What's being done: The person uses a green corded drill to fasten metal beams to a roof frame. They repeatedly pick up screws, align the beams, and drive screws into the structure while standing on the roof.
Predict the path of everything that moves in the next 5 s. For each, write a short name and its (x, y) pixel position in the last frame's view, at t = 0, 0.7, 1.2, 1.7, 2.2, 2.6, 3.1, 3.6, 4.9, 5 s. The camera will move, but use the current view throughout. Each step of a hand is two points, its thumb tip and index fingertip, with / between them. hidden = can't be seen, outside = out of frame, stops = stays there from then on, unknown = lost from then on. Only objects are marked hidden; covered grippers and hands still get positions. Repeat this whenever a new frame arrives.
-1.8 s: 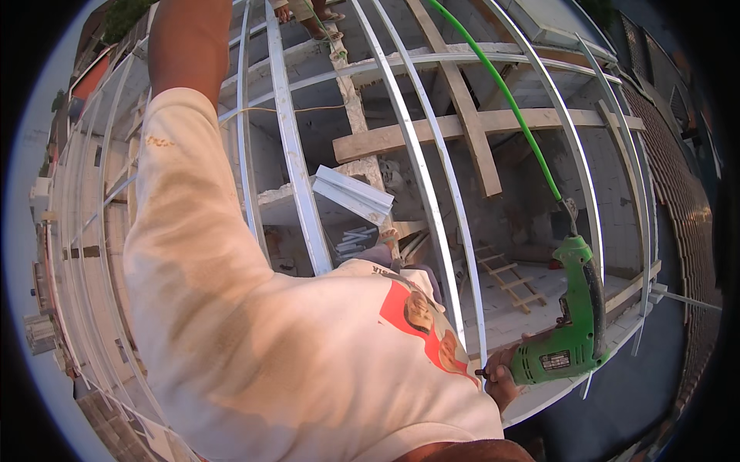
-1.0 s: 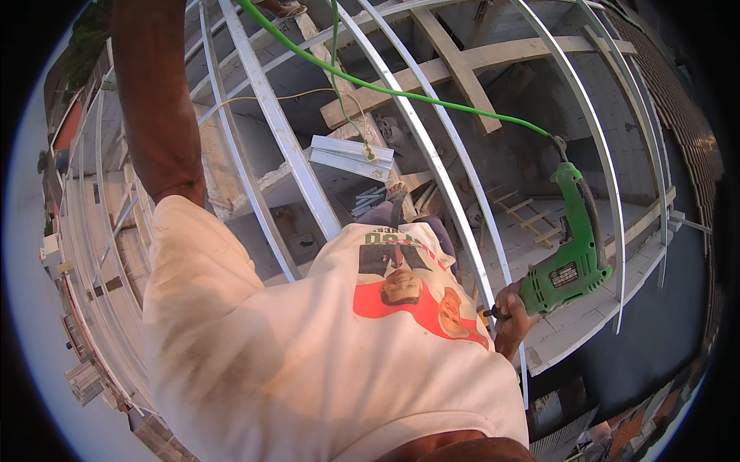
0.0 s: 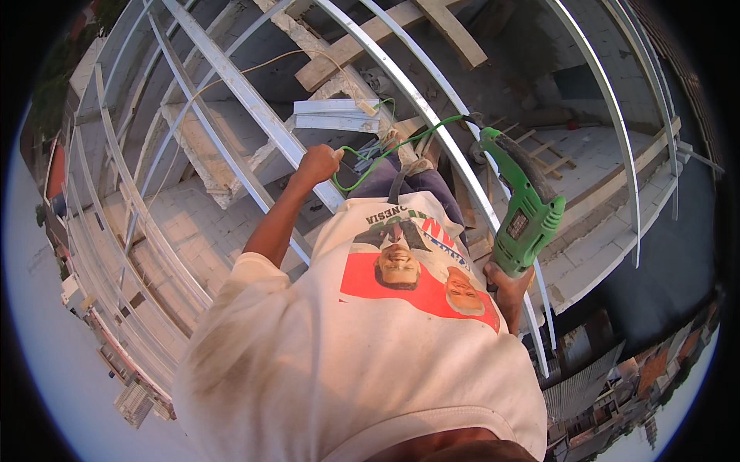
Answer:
green corded drill: (526, 210) (465, 258) (502, 224) (514, 173) (512, 222) (485, 231) (471, 232) (471, 233) (483, 232) (486, 231)
long silver metal beam: (437, 125) (437, 125) (437, 125) (437, 125) (437, 125) (437, 125) (437, 125) (437, 125) (475, 135) (473, 135)
left hand: (343, 152)/(333, 165) (513, 246)/(484, 229) (519, 185)/(527, 209) (499, 110)/(510, 128) (455, 142)/(453, 149) (443, 143)/(441, 155) (450, 155)/(449, 159) (460, 163)/(458, 170) (456, 153)/(449, 167) (456, 149)/(450, 159)
right hand: (486, 269)/(496, 251) (523, 270)/(522, 243) (525, 265)/(583, 219) (483, 222)/(488, 202) (483, 264)/(493, 245) (464, 274)/(473, 258) (452, 272)/(460, 258) (450, 264)/(457, 254) (467, 254)/(472, 250) (469, 253)/(474, 248)

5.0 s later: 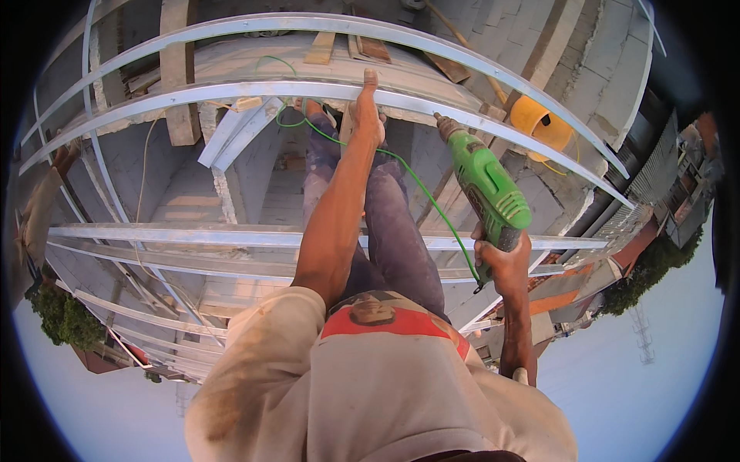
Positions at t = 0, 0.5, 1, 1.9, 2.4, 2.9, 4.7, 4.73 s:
green corded drill: (489, 185) (490, 177) (493, 174) (488, 165) (488, 164) (484, 165) (486, 154) (486, 153)
long silver metal beam: (350, 92) (344, 94) (338, 93) (320, 91) (321, 92) stops
left hand: (367, 73)/(375, 85) (375, 83)/(373, 82) (378, 83)/(372, 78) (386, 83)/(375, 79) stops
right hand: (480, 243)/(485, 222) (488, 236)/(492, 219) (494, 231)/(506, 193) (504, 220)/(509, 160) (505, 214)/(508, 155) (510, 211)/(504, 148) (515, 198)/(504, 134) (515, 197)/(504, 132)

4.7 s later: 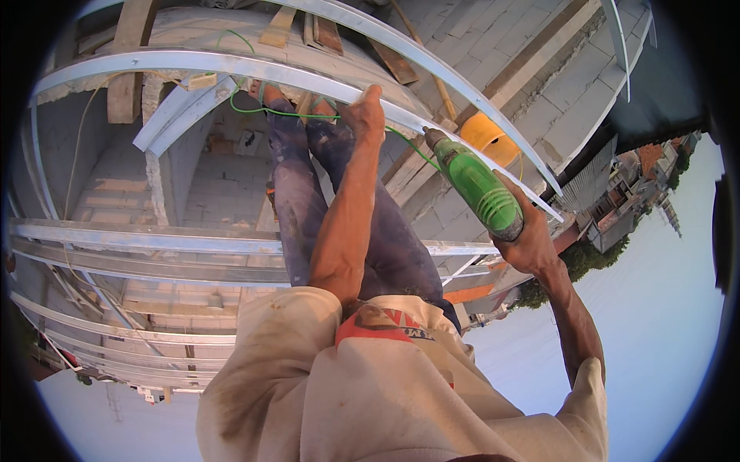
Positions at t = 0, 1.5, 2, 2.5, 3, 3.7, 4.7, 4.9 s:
green corded drill: (478, 185) (473, 183) (461, 197) (446, 253) (443, 263) (446, 270) (486, 259) (492, 256)
long silver metal beam: (324, 84) (327, 88) (323, 89) (351, 103) (354, 96) (383, 109) (432, 132) (466, 146)
left hand: (373, 85)/(355, 82) (374, 89)/(355, 81) (371, 87)/(354, 83) (355, 82)/(350, 80) (341, 72)/(335, 68) (334, 71)/(330, 65) (337, 66)/(309, 76) (445, 111)/(435, 73)
right hand: (497, 227)/(500, 170) (499, 221)/(492, 166) (478, 249)/(487, 188) (443, 297)/(441, 272) (435, 295)/(427, 281) (437, 302)/(426, 288) (478, 278)/(471, 270) (484, 278)/(478, 268)

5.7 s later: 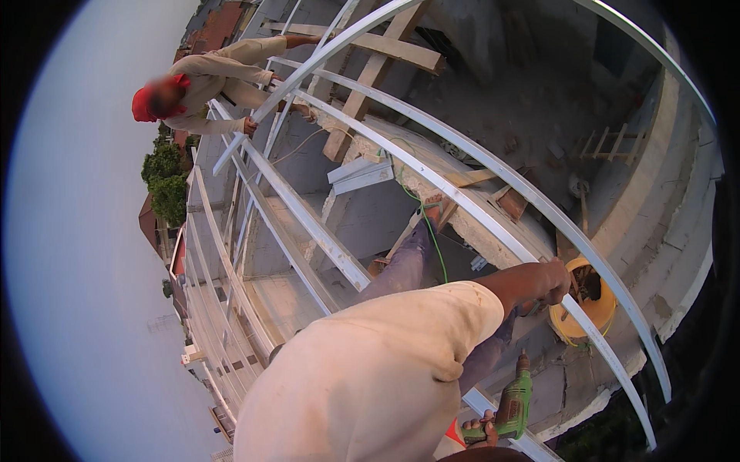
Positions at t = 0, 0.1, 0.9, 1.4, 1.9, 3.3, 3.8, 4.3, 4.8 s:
green corded drill: (512, 407) (512, 406) (517, 395) (513, 391) (497, 391) (505, 398) (503, 397) (512, 391) (509, 389)
long silver metal beam: (462, 202) (457, 204) (460, 208) (477, 233) (547, 291) (527, 278) (525, 274) (529, 277) (477, 230)
left hand: (543, 304)/(545, 297) (541, 303)/(544, 296) (534, 306)/(539, 296) (510, 268)/(511, 262) (502, 258)/(507, 250) (446, 213)/(461, 205) (419, 191)/(436, 183) (431, 211)/(454, 192) (498, 249)/(512, 250)
right hand: (492, 421)/(495, 410) (492, 422)/(495, 410) (501, 409)/(501, 399) (486, 415)/(484, 403) (470, 405)/(480, 392) (475, 413)/(486, 401) (470, 417)/(486, 403) (479, 410)/(495, 396) (468, 414)/(483, 397)

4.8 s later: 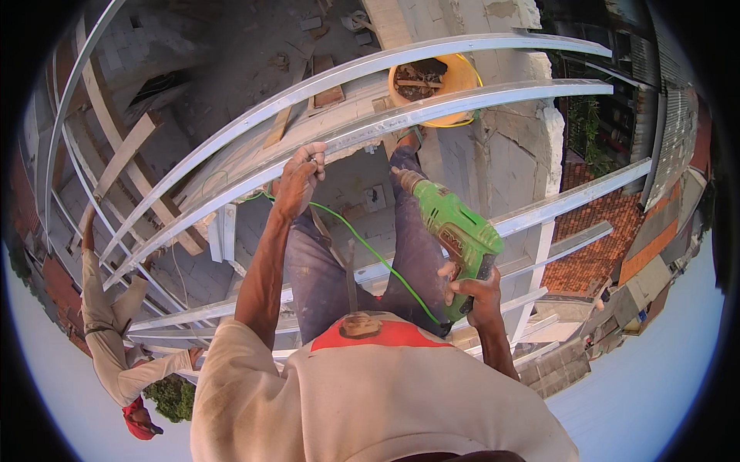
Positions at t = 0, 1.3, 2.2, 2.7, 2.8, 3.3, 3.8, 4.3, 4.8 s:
green corded drill: (459, 229) (376, 232) (360, 220) (327, 209) (327, 207) (315, 206) (309, 220) (323, 231) (329, 229)
long silver metal beam: (335, 141) (335, 141) (335, 141) (335, 141) (335, 141) (295, 158) (302, 168) (310, 186) (306, 190)
left hand: (314, 164)/(325, 147) (312, 171)/(323, 164) (306, 170)/(316, 157) (299, 162)/(310, 148) (300, 161)/(310, 148) (291, 162)/(315, 167) (267, 166)/(264, 162) (267, 175)/(266, 168) (263, 178)/(265, 170)
right hand: (456, 286)/(452, 258) (386, 295)/(384, 257) (379, 286)/(380, 233) (358, 261)/(346, 201) (357, 261)/(346, 200) (339, 250)/(322, 196) (316, 263)/(308, 205) (318, 269)/(323, 213) (320, 273)/(331, 216)

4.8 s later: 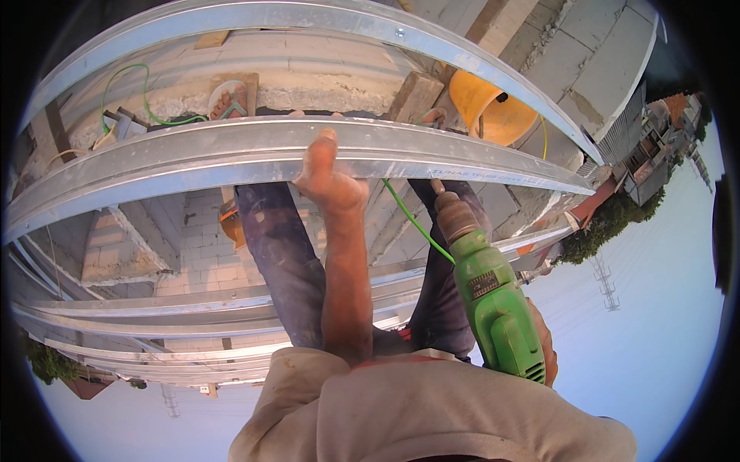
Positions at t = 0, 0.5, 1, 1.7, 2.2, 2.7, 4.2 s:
green corded drill: (494, 300) (494, 299) (489, 295) (503, 328) (517, 340) (526, 332) (538, 337)
long silver metal beam: (301, 150) (299, 153) (299, 155) (331, 128) (451, 136) stops
left hand: (328, 138)/(303, 111) (340, 139)/(305, 111) (317, 140)/(296, 115) (300, 108)/(283, 91) (261, 163)/(264, 141) (512, 230)/(502, 220) (548, 235)/(534, 239)
right hand: (485, 352)/(519, 295) (486, 349)/(519, 290) (487, 345)/(518, 286) (491, 381)/(509, 332) (503, 389)/(510, 347) (508, 373)/(516, 341) (521, 373)/(523, 347)

